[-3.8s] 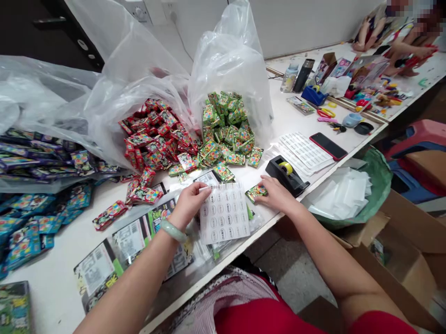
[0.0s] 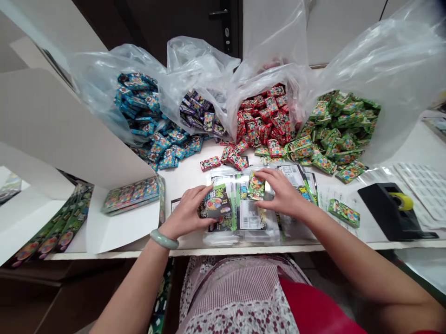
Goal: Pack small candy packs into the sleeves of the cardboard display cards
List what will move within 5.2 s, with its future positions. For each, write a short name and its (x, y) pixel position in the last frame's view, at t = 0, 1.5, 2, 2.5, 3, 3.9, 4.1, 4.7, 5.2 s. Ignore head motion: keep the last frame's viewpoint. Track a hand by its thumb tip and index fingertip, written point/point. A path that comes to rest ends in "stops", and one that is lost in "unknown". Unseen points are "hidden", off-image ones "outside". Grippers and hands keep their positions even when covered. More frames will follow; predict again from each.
black and green display card: (215, 204) (209, 202) (205, 203) (217, 213) (213, 208) (217, 205) (215, 202) (198, 200) (199, 200)
red candy pack: (239, 162) (233, 160) (257, 192) (262, 201) (235, 213) (232, 197) hidden hidden hidden
left hand: (215, 219)/(215, 186) (210, 216)/(202, 185) (208, 217)/(198, 191) (216, 231)/(211, 200) (214, 229)/(206, 196) (218, 223)/(211, 191) (216, 219)/(207, 189) (198, 213)/(185, 187) (201, 212)/(188, 187)
right hand: (256, 203)/(251, 176) (234, 160)/(239, 160) (249, 176)/(248, 174) (268, 216)/(258, 191) (249, 221)/(229, 196) (232, 215)/(223, 187) (225, 201)/(218, 188) (214, 132)/(214, 131) (205, 133)/(208, 122)

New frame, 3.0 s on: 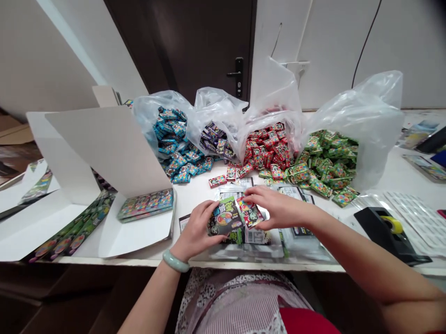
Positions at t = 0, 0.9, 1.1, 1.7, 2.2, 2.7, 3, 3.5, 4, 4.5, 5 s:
black and green display card: (226, 216) (229, 214) (226, 211) (209, 207) (211, 207) (204, 207) (209, 207) (221, 210) (227, 211) (225, 211) (223, 209)
red candy pack: (249, 212) (245, 203) hidden hidden hidden hidden hidden hidden hidden hidden hidden
purple candy pack: hidden (222, 145) (222, 145) (222, 145) (222, 147) (228, 166) (252, 188) (254, 195) (247, 203) (243, 202) hidden
left hand: (225, 235)/(222, 203) (229, 230)/(225, 200) (227, 227)/(221, 198) (211, 221)/(203, 196) (214, 220)/(205, 196) (208, 218)/(199, 196) (213, 219)/(206, 196) (223, 224)/(219, 197) (227, 228)/(224, 199) (227, 228)/(223, 199) (227, 226)/(220, 199)
right hand: (258, 226)/(242, 203) (243, 221)/(236, 197) (237, 208)/(232, 197) (228, 155)/(227, 154) (220, 155)/(223, 146) (234, 161)/(233, 160) (258, 191)/(261, 190) (261, 205)/(250, 185) (254, 217)/(239, 195) (252, 217)/(239, 194) (238, 210)/(230, 194)

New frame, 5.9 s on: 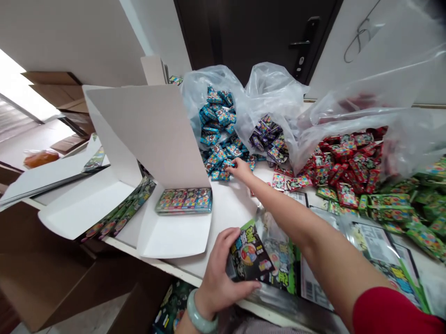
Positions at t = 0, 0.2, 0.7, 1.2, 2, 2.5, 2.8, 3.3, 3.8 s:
black and green display card: (251, 254) (244, 251) (276, 248) (290, 255) (310, 261) (330, 321) (318, 315) (329, 326) (331, 331)
blue candy pack: (226, 167) (253, 177) (317, 238) (338, 252) (330, 245) (315, 265) (312, 262) (319, 266) (320, 275)
left hand: (257, 287)/(238, 233) (253, 278)/(235, 231) (276, 270)/(269, 230) (287, 277)/(286, 236) (313, 277)/(296, 238) (314, 302)/(295, 252) (299, 288)/(286, 254) (300, 268)/(299, 261) (313, 272)/(308, 266)
right hand: (227, 170)/(230, 165) (256, 182)/(256, 178) (318, 263)/(309, 221) (338, 272)/(327, 235) (334, 264)/(325, 239) (339, 294)/(322, 273) (334, 284)/(338, 257) (341, 273)/(338, 265) (332, 277)/(332, 272)

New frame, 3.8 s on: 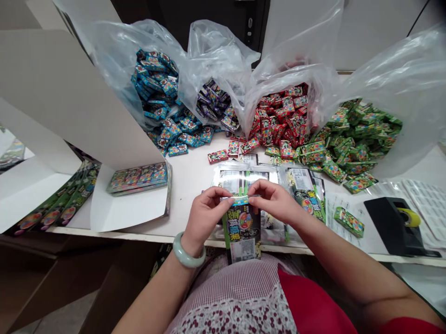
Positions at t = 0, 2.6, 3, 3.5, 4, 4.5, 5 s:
black and green display card: (242, 232) (251, 226) (254, 234) (245, 232) (246, 236) (128, 175) (131, 178)
blue candy pack: (240, 201) hidden hidden hidden (245, 206) (140, 166) hidden
left hand: (234, 201)/(231, 198) (244, 203)/(248, 198) (246, 206)/(247, 205) (245, 206)/(239, 202) (235, 227)/(234, 211) (131, 178)/(135, 165) (222, 192)/(212, 188)
right hand: (248, 201)/(250, 198) (358, 190)/(355, 192) (257, 199)/(258, 201) (243, 198)/(246, 198) (242, 204)/(246, 206) (245, 194)/(245, 194) (238, 180)/(235, 178)

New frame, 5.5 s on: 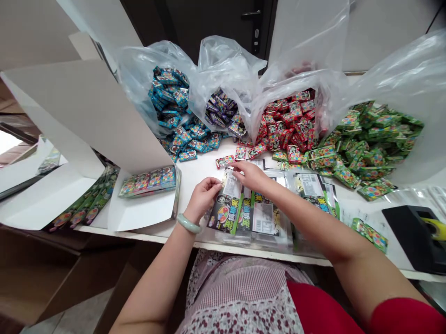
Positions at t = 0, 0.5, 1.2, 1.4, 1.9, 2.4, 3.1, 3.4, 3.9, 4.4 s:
black and green display card: (226, 201) (230, 189) (231, 192) (225, 196) (230, 189) (232, 212) (232, 207) (234, 213) (251, 233) (250, 236)
left hand: (223, 185)/(221, 186) (224, 195)/(224, 181) (221, 182)/(224, 177) (217, 181)/(217, 177) (225, 203)/(227, 198) (224, 186)/(224, 182) (220, 185)/(217, 183) (220, 192)/(216, 186) (234, 215)/(234, 197) (234, 205)/(235, 201)
right hand: (234, 172)/(229, 166) (236, 184)/(232, 186) (233, 191)/(229, 183) (238, 197)/(231, 193) (241, 185)/(246, 186) (245, 206)/(246, 198) (240, 230)/(252, 226) (246, 241)/(248, 235) (265, 209)/(263, 193) (261, 201)/(259, 196)

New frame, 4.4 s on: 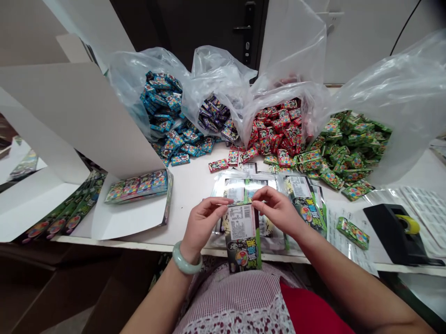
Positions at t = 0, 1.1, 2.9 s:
left hand: (227, 207)/(228, 204) (226, 220)/(229, 216) unknown
right hand: (253, 204)/(252, 199) (249, 217)/(249, 218) (354, 198)/(354, 201)

